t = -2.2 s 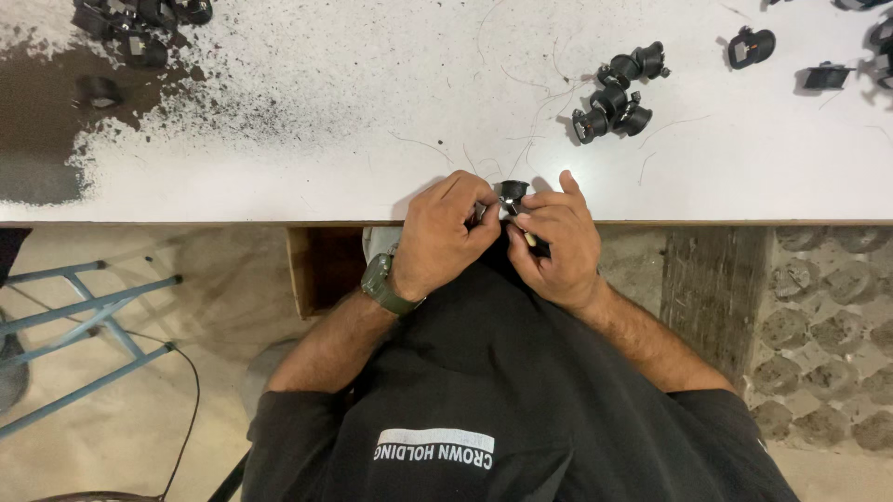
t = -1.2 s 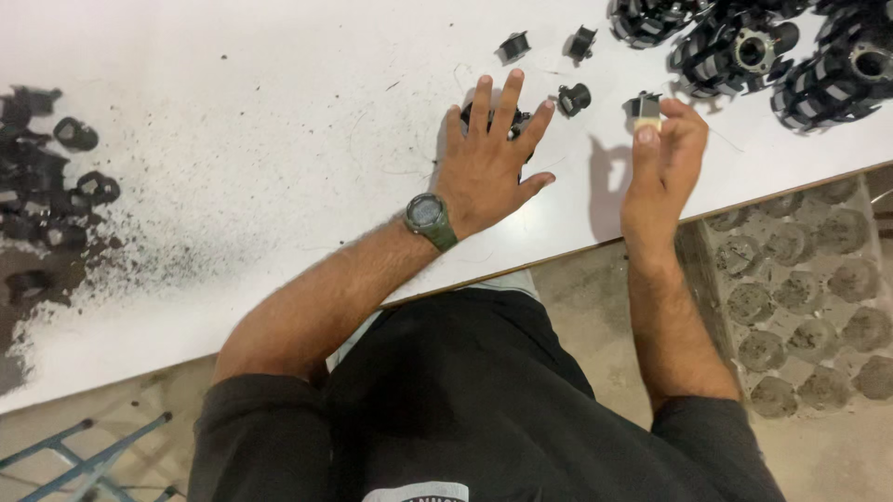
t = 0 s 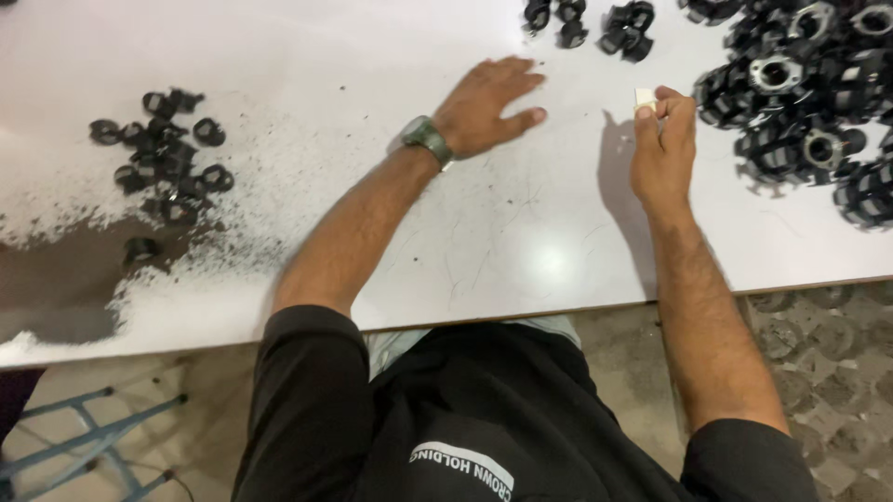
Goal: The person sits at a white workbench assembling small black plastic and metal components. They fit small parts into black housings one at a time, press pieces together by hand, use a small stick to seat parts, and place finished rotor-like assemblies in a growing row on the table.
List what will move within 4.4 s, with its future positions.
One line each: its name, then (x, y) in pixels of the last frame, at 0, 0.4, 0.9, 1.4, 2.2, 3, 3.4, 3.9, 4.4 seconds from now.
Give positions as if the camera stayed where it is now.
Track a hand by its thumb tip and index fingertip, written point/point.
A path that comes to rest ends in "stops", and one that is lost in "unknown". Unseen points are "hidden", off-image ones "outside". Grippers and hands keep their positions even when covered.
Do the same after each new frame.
small blade knife with taped handle: (645, 100) (458, 205) (496, 225) (597, 237) (591, 236) (520, 244) (500, 249) (513, 252) (512, 301)
large bunch of black bobbins: (165, 156) (165, 156) (165, 156) (174, 152) (370, 142) stops
black plastic coil bobbin: (142, 251) (142, 251) (145, 244) (211, 208) (211, 208) hidden hidden hidden hidden
left hand: (553, 112)/(553, 69) (434, 312)/(447, 263) (187, 241)/(138, 209) (160, 70)/(137, 51) (333, 26)/(315, 8) (488, 272)/(468, 250) (467, 286)/(461, 245) (469, 286)/(465, 280) (473, 287)/(472, 278)
right hand: (645, 94)/(656, 96) (465, 207)/(462, 175) (499, 229)/(497, 230) (601, 238)/(601, 238) (593, 240)/(596, 237) (518, 285)/(514, 259) (482, 287)/(495, 261) (494, 292)/(507, 270) (508, 305)/(520, 295)

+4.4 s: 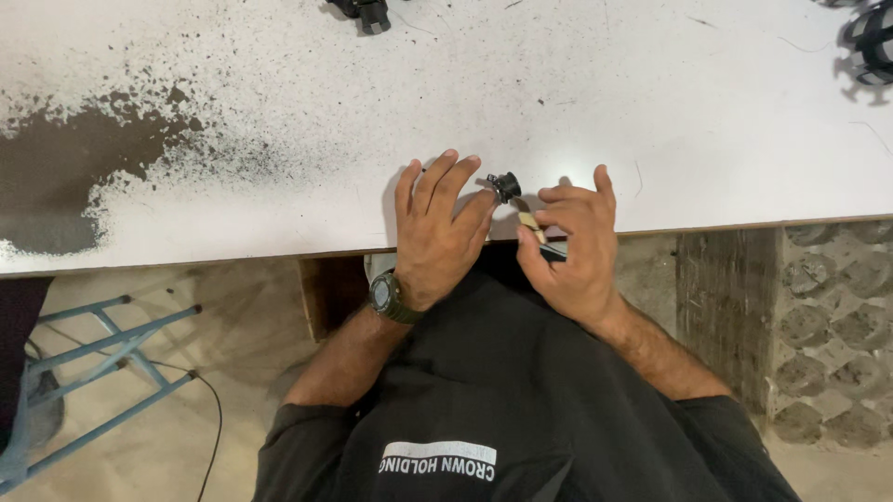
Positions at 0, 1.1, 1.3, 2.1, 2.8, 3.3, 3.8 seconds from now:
small blade knife with taped handle: (532, 224) (523, 234) (520, 237) (576, 151) (516, 174) (511, 181) (536, 196)
black plastic coil bobbin: (504, 187) (502, 191) (499, 189) (501, 186) (502, 197) stops
left hand: (489, 207)/(488, 197) (483, 208)/(482, 202) (485, 206)/(485, 205) (481, 200)/(481, 168) (483, 206)/(486, 194) (480, 212)/(484, 202) (475, 210)/(468, 209)
right hand: (527, 229)/(542, 218) (510, 220)/(515, 217) (511, 227)/(516, 227) (557, 198)/(558, 173) (494, 214)/(510, 185) (490, 224)/(507, 193) (521, 224)/(528, 208)

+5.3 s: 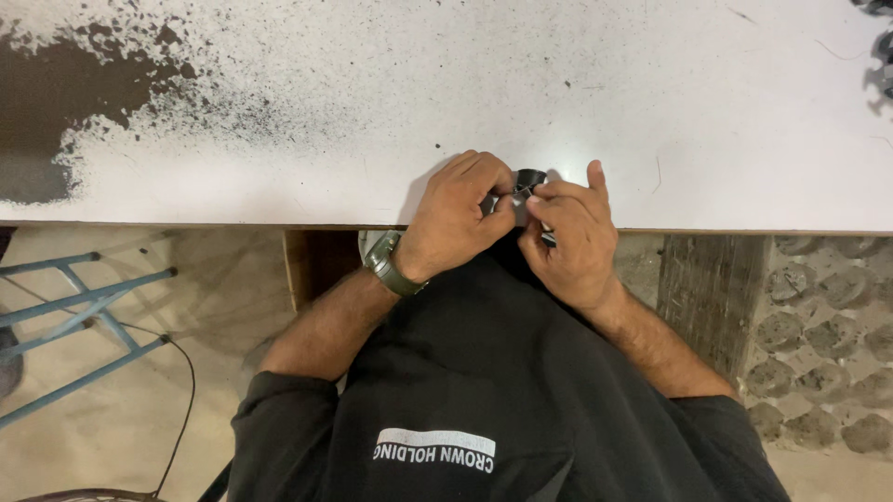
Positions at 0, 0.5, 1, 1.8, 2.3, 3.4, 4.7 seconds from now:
small blade knife with taped handle: (541, 229) (578, 157) (521, 156) (518, 218) (518, 225) (517, 233) (518, 171)
black plastic coil bobbin: (527, 183) (690, 13) hidden hidden hidden hidden hidden
black plastic coil bobbin: hidden outside (488, 184) (499, 185) (500, 183) (499, 187) (500, 192)
left hand: (506, 200)/(499, 192) outside (475, 199)/(484, 176) (477, 203)/(478, 190) (480, 207)/(479, 206) (483, 206)/(483, 197) (469, 195)/(462, 191)
right hand: (536, 210)/(535, 205) (579, 169)/(589, 152) (496, 214)/(506, 173) (511, 220)/(514, 206) (506, 212)/(513, 211) (510, 215)/(508, 222) (493, 212)/(506, 183)

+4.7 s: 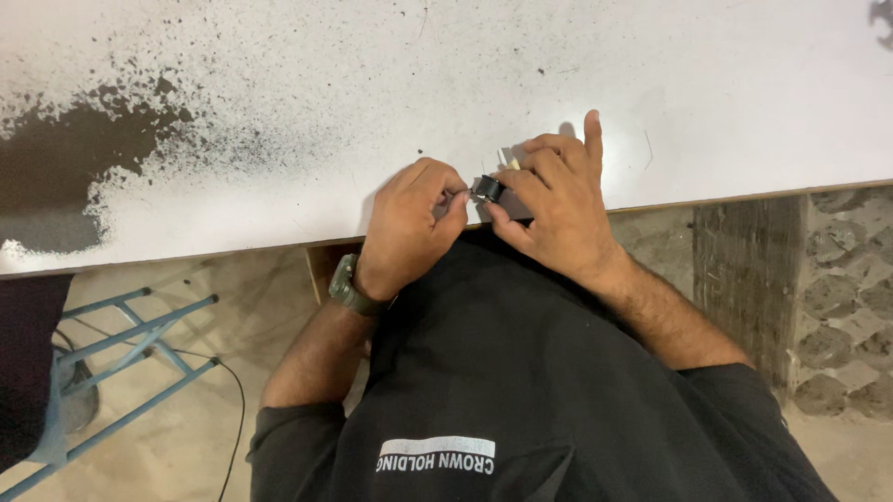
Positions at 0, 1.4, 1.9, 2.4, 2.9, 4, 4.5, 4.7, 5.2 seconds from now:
small blade knife with taped handle: (512, 163) (582, 129) (527, 133) (515, 153) (527, 214) stops
black plastic coil bobbin: (487, 188) outside outside outside hidden hidden hidden hidden hidden
black plastic coil bobbin: hidden hidden (477, 166) (493, 180) (499, 181) stops
right hand: (492, 207)/(501, 177) (579, 140)/(587, 121) (518, 181)/(515, 148) (490, 201)/(502, 167) (521, 214)/(527, 201) (507, 211)/(511, 207) stops

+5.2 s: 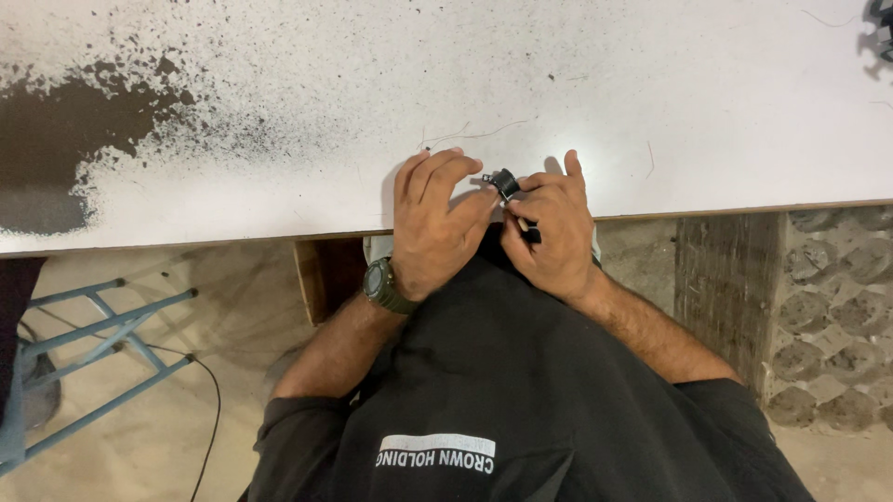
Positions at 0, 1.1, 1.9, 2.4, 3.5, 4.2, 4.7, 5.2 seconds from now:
small blade knife with taped handle: (523, 223) (522, 212) (527, 159) (518, 161) (526, 229) (581, 135) (511, 144) (530, 169)
black plastic coil bobbin: hidden hidden hidden hidden hidden outside (483, 168) (504, 190)
left hand: (489, 203)/(490, 195) (481, 197)/(480, 182) (478, 198)/(478, 184) (472, 208)/(473, 201) (490, 205)/(481, 199) outside (496, 182)/(465, 153) (485, 211)/(490, 193)
right hand: (509, 212)/(515, 208) (513, 201)/(511, 199) (505, 202)/(512, 175) (491, 205)/(505, 180) (513, 219)/(518, 214) (581, 150)/(574, 135) (491, 190)/(498, 156) (501, 212)/(521, 184)

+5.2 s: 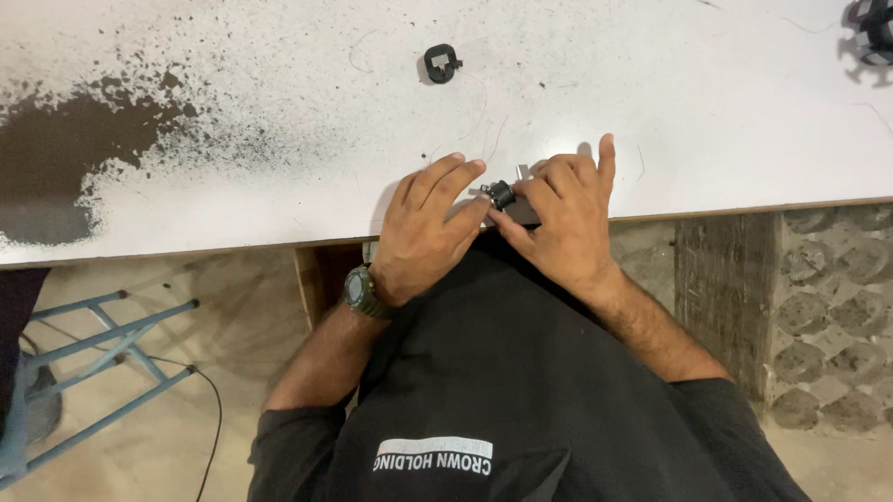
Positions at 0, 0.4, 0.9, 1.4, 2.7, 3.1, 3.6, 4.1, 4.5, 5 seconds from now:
small blade knife with taped handle: (525, 174) (517, 231) (517, 236) (520, 234) (520, 168) (508, 175) (516, 230) (523, 237) (572, 169) (533, 157)
black plastic coil bobbin: (500, 195) (495, 194) (495, 193) (490, 191) (503, 187) (503, 196) (506, 193) (505, 193) (627, 65) (627, 65)
black plastic coil bobbin: (441, 63) (441, 63) (441, 63) (441, 63) (441, 63) (441, 63) (441, 63) (441, 63) (441, 64) (512, 184)
left hand: (482, 216)/(486, 198) (477, 217)/(478, 203) (486, 220)/(486, 211) (477, 212)/(477, 204) (471, 202)/(468, 197) (475, 203)/(472, 196) (479, 212)/(470, 209) (489, 213)/(481, 208) (422, 84)/(446, 19) (519, 204)/(503, 168)
right hand: (497, 217)/(516, 189) (508, 229)/(520, 219) (504, 225)/(509, 221) (508, 224)/(509, 222) (496, 210)/(507, 182) (490, 223)/(497, 190) (508, 229)/(512, 216) (510, 219)/(515, 215) (573, 173)/(576, 162) (509, 203)/(520, 165)

